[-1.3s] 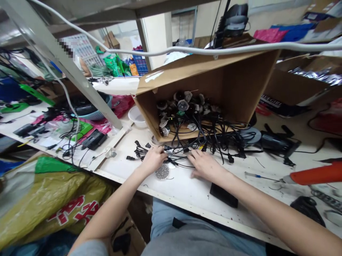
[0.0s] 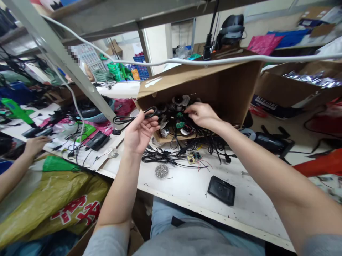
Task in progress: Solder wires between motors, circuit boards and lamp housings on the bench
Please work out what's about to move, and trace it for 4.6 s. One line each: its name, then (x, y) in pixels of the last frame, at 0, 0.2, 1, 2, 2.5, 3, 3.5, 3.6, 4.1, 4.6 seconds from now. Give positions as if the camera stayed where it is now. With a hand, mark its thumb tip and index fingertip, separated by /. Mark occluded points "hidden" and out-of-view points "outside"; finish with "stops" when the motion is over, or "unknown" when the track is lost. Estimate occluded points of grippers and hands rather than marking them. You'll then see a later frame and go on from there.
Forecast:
small green circuit board: (180, 124) (180, 124) (180, 124) (176, 135) (196, 162) (209, 178) (211, 181) (212, 183) (217, 185) (218, 186)
round motor with black disc: (186, 130) (186, 130) (186, 130) (186, 122) (217, 160) (226, 164) (227, 171) (228, 171) (235, 173) (235, 173)
bundled black power cord: (140, 116) (134, 125) (155, 158) (158, 161) hidden hidden hidden hidden hidden hidden
left hand: (140, 104)/(152, 109) (133, 113)/(145, 122) (162, 149)/(159, 158) (177, 134)/(173, 118) (207, 167)/(203, 159) (210, 183)/(208, 174) (205, 177)/(211, 179) (207, 178)/(213, 180) (210, 182)/(220, 180) (210, 184)/(221, 182)
right hand: (191, 113)/(185, 112) (188, 119)/(181, 118) unknown

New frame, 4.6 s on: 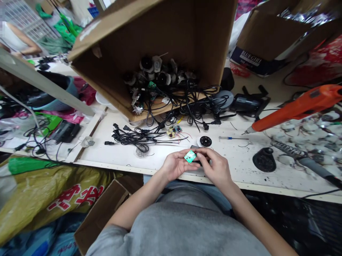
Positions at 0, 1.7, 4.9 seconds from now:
large open cardboard box: (159, 53) (159, 53) (176, 52)
left hand: (188, 155)/(197, 151) (196, 165)/(197, 161) (142, 106)/(135, 88)

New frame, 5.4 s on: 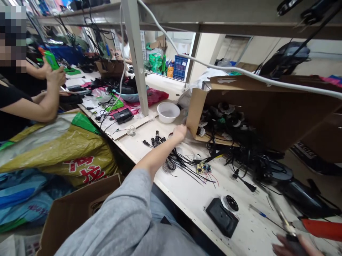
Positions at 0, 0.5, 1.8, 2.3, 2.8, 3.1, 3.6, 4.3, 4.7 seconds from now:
soldering iron: hidden hidden (190, 120) (216, 164) outside outside outside outside outside
small green circuit board: hidden hidden hidden (179, 155) (229, 254) outside (229, 240) hidden hidden
left hand: (189, 130)/(187, 128) (173, 117)/(173, 120) (176, 121)/(175, 121) (182, 153)/(181, 149) (246, 253)/(226, 249) outside/(242, 254) (252, 234)/(233, 230) (232, 215)/(229, 218) (234, 214)/(229, 219)

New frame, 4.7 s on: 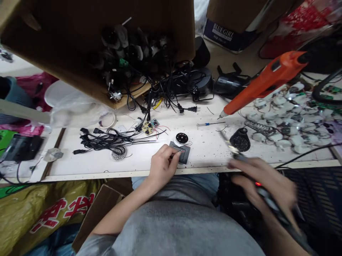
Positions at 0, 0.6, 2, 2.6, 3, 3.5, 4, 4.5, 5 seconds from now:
soldering iron: (259, 185) (192, 145) (216, 163) (218, 161) (219, 162) (223, 163) (232, 166) (235, 169) (233, 170)
left hand: (179, 152)/(179, 156) (175, 153)/(175, 158) (176, 148)/(177, 153) (176, 148)/(177, 153) (176, 149)/(177, 153) (176, 149)/(177, 153) (176, 148)/(178, 146) (176, 155)/(186, 150) (175, 149)/(180, 146)
right hand: (220, 164)/(215, 154) (180, 144)/(177, 136) (201, 155)/(194, 153) (202, 154)/(196, 151) (202, 154)/(197, 151) (206, 155)/(201, 152) (213, 159)/(207, 155) (216, 160)/(210, 156) (215, 162)/(209, 158)

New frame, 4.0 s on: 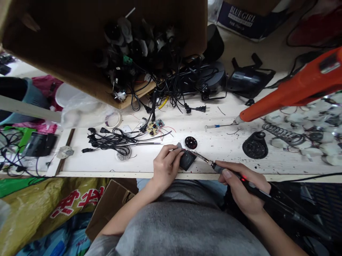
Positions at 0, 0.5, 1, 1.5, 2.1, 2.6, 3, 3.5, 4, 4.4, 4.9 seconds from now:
soldering iron: (245, 180) (248, 183) (246, 185) (246, 183) (236, 179) (226, 172) (222, 171) (219, 182) (229, 187) (231, 177) (204, 156)
left hand: (181, 153)/(184, 151) (180, 160)/(192, 156) (180, 153)/(185, 151) (182, 157)/(186, 159) (178, 151)/(180, 154) (178, 151)/(180, 154) (178, 151)/(180, 154) (178, 152)/(180, 154) (178, 152)/(180, 154) (179, 153)/(183, 151) (182, 156)/(185, 155)
right hand: (222, 169)/(216, 163) (226, 171)/(219, 165) (224, 172)/(217, 167) (224, 171)/(218, 166) (216, 168)/(210, 163) (209, 160)/(202, 159) (206, 161)/(200, 158) (203, 166)/(195, 162) (210, 173)/(203, 165) (214, 163)/(208, 156) (197, 146)/(191, 138)

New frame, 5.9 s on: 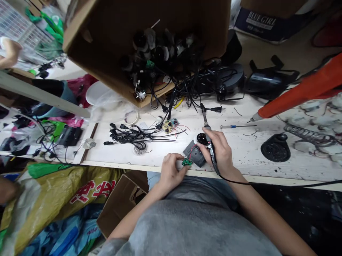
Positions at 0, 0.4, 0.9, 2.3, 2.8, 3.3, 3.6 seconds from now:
soldering iron: (210, 146) (214, 143) (211, 167) (322, 198) (282, 191) (242, 184) (191, 160)
small green circuit board: (186, 162) (191, 151) (194, 153) (196, 154) (196, 154) (196, 154) hidden
round motor with black disc: (203, 139) (207, 132) stops
left hand: (186, 166)/(182, 160) (193, 154)/(193, 146) (196, 158)/(190, 150) (168, 145)/(170, 141) (169, 145)/(171, 142) (173, 147)/(174, 149) (176, 152)/(178, 153)
right hand: (201, 143)/(202, 128) (206, 138)/(208, 124) (202, 161)/(204, 150) (297, 171)/(298, 165) unknown

